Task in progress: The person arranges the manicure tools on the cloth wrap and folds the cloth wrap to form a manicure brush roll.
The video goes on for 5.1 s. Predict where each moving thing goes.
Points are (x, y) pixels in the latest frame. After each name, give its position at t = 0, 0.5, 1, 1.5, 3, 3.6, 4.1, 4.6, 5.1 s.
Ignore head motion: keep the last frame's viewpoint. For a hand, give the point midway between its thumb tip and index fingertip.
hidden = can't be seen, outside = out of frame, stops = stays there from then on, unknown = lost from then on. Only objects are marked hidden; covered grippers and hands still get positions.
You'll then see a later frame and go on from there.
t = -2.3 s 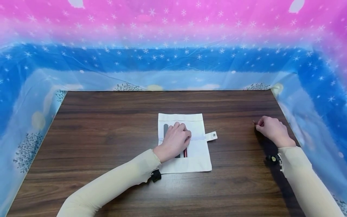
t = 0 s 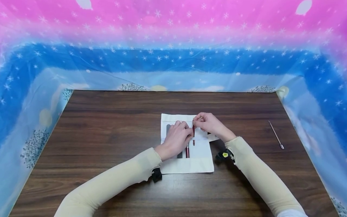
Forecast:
thin red nail brush: (194, 133) (194, 140) (194, 143) (195, 143) (195, 150) stops
metal cuticle pusher: (277, 135) (277, 135) (277, 135) (277, 135) (277, 135) (277, 134) (268, 131) (251, 127) (233, 123)
right hand: (189, 121) (190, 127) (190, 129) (191, 128) (261, 123) (266, 126) (257, 125) (241, 120) (225, 115)

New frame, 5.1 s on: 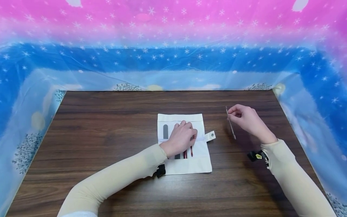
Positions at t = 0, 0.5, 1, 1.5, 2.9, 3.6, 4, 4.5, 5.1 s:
metal cuticle pusher: (230, 123) (216, 120) (203, 119) (198, 118) (197, 122) (197, 130) (197, 135) (198, 142) (197, 142)
left hand: (189, 139) (190, 138) (190, 137) (190, 137) (191, 137) (191, 137) (190, 137) (191, 137) (185, 131)
right hand: (222, 115) (209, 112) (198, 110) (195, 109) (194, 113) (192, 117) (192, 122) (193, 127) (197, 126)

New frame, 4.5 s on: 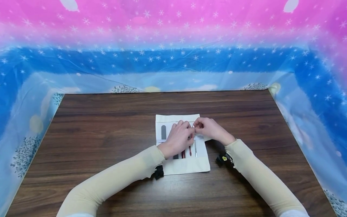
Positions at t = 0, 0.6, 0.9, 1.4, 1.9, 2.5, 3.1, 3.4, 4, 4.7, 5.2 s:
white cloth wrap: (182, 144) (182, 144) (182, 144) (180, 144) (181, 145) (181, 143) (183, 141) (183, 139) (182, 138) (182, 138) (181, 133)
thin red nail brush: (190, 149) (190, 149) (190, 149) (187, 141) (188, 141) (188, 137) (189, 133) (189, 131) (183, 129) stops
metal cuticle pusher: (195, 142) (195, 142) (195, 142) (194, 136) (194, 139) (193, 134) (191, 128) (191, 126) (183, 124) stops
left hand: (188, 137) (183, 132) (178, 127) (176, 119) (177, 118) (167, 119) (161, 123) (159, 127) (155, 136) (162, 157) (160, 146)
right hand: (190, 127) (194, 126) (195, 127) (181, 159) (176, 169) (189, 164) (200, 157) (203, 152) (203, 141) (198, 155) (200, 145)

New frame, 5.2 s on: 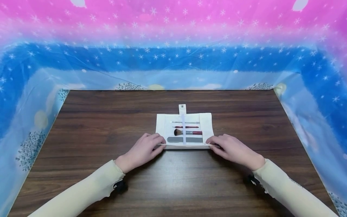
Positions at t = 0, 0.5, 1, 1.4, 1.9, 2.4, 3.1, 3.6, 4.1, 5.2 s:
left hand: (163, 144) (162, 135) (163, 140) (159, 139) (160, 140) (159, 134) (158, 124) (170, 130) stops
right hand: (204, 144) (205, 137) (205, 141) (205, 137) (205, 140) (205, 133) (202, 123) (201, 123) (182, 116) (181, 126)

